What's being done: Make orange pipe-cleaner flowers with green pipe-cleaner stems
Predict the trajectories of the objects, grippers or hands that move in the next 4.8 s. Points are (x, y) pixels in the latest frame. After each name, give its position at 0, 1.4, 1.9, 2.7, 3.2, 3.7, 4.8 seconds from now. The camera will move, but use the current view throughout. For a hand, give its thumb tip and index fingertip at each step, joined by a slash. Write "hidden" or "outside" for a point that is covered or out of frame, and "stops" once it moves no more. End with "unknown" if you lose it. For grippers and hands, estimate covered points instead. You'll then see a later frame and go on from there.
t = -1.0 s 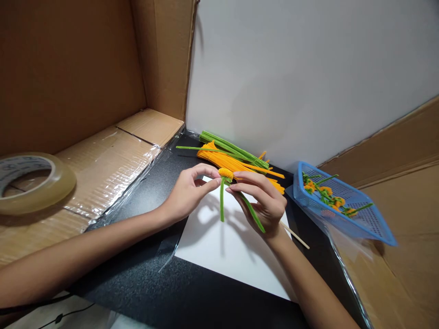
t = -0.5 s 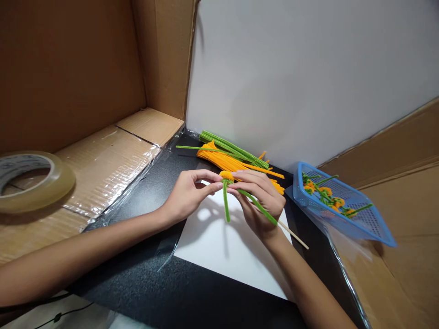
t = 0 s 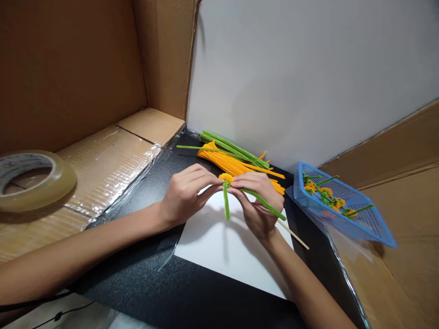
left hand: (224, 186)/(224, 186) (227, 186)/(226, 187) (225, 186)/(228, 182) (222, 183)/(222, 185) (226, 187)/(215, 198) (227, 180)/(222, 181) (234, 192)/(230, 186)
right hand: (229, 188)/(231, 186) (229, 190)/(231, 188) (229, 188)/(227, 185) (234, 189)/(225, 186) (231, 196)/(221, 187) (232, 183)/(231, 180) (232, 184)/(232, 185)

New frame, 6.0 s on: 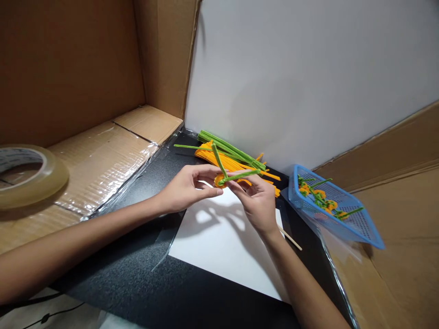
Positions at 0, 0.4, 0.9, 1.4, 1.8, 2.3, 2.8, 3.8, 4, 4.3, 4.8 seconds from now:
orange pipe-cleaner flower with green stem: (224, 179) (221, 182) (221, 188) (223, 188) (225, 196) (217, 196) (219, 190) (228, 223) (229, 220) (228, 219) (227, 223)
left hand: (226, 193)/(227, 180) (224, 195)/(218, 182) (226, 202)/(216, 191) (227, 204)/(216, 188) (229, 194)/(226, 200) (222, 198)/(220, 198) (223, 191)/(222, 183) (224, 225)/(225, 225) (228, 223)/(223, 219) (226, 221)/(224, 211) (221, 229)/(222, 232)
right hand: (227, 181)/(224, 179) (226, 184)/(222, 184) (221, 189)/(220, 188) (223, 194)/(222, 188) (226, 201)/(226, 196) (214, 198)/(217, 201) (217, 190)/(220, 189) (235, 219)/(232, 217) (231, 225)/(231, 215) (228, 228)/(230, 211) (231, 221)/(229, 219)

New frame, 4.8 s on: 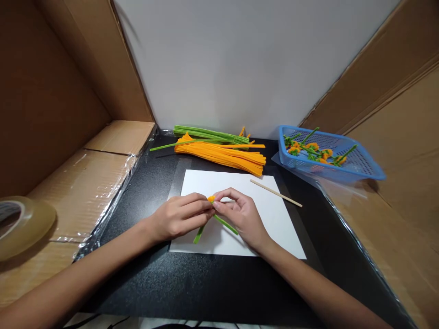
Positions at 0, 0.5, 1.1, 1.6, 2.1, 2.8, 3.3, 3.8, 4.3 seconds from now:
left hand: (208, 215)/(211, 217) (210, 226)/(205, 230) (211, 203)/(211, 204) (211, 204)/(210, 203) (213, 202)/(214, 202) (208, 201)/(212, 204) (208, 202)/(212, 205) (208, 200)/(204, 197) (216, 200)/(211, 193)
right hand: (213, 204)/(215, 203) (214, 201)/(219, 204) (213, 212)/(217, 200) (213, 209)/(215, 209) (221, 205)/(217, 200) (212, 218)/(214, 211) (212, 220)/(215, 219) (214, 218)/(212, 218) (214, 210)/(213, 205)

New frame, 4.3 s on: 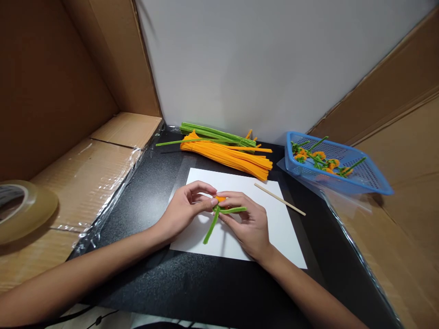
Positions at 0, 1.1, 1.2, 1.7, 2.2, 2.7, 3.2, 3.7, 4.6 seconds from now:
left hand: (222, 201)/(216, 193) (221, 198)/(217, 201) (220, 197)/(216, 202) (221, 199)/(219, 203) (220, 197)/(222, 206) (219, 198)/(220, 188) (220, 204)/(219, 200) stops
right hand: (219, 211)/(218, 206) (222, 214)/(213, 212) (222, 215)/(211, 213) (220, 214)/(216, 214) (218, 207)/(218, 208) (223, 202)/(222, 203) (224, 204)/(223, 204) (223, 206)/(223, 209) (222, 209)/(222, 210)

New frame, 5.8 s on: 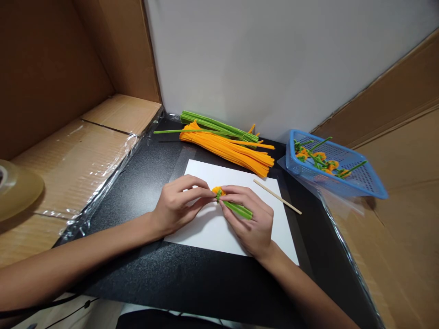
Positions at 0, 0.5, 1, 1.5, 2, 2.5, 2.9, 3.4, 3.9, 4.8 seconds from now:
left hand: (211, 198)/(216, 197) (215, 196)/(213, 201) (224, 202)/(220, 214) (215, 200)/(212, 202) (218, 190)/(219, 189) (221, 201)/(222, 187) (219, 211)/(209, 195) (219, 212)/(210, 201) (218, 194)/(221, 180) (221, 197)/(216, 189)
right hand: (223, 204)/(219, 200) (224, 207)/(222, 201) (221, 212)/(216, 205) (219, 212)/(212, 205) (224, 202)/(220, 198) (225, 201)/(224, 200) (224, 204)/(220, 202) (225, 209)/(215, 208) (224, 199)/(223, 193) (225, 203)/(210, 186)

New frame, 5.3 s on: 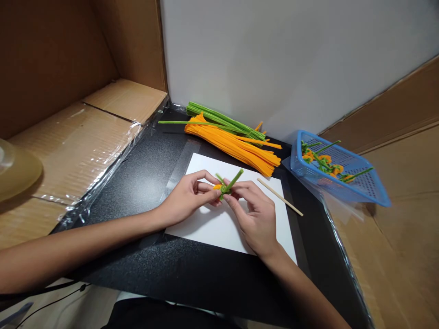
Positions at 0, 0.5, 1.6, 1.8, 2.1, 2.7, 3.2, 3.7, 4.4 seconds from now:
left hand: (228, 192)/(219, 187) (225, 195)/(215, 191) (229, 204)/(230, 194) (228, 200)/(226, 198) (228, 193)/(221, 192) (227, 193)/(220, 191) (227, 192)/(219, 194) (223, 192)/(219, 194) (215, 195)/(222, 198)
right hand: (228, 194)/(223, 186) (228, 196)/(224, 198) (229, 204)/(222, 197) (229, 203)/(221, 193) (229, 202)/(220, 193) (228, 200)/(221, 196) (229, 200)/(220, 195) (225, 194)/(221, 195) (223, 195)/(221, 201)

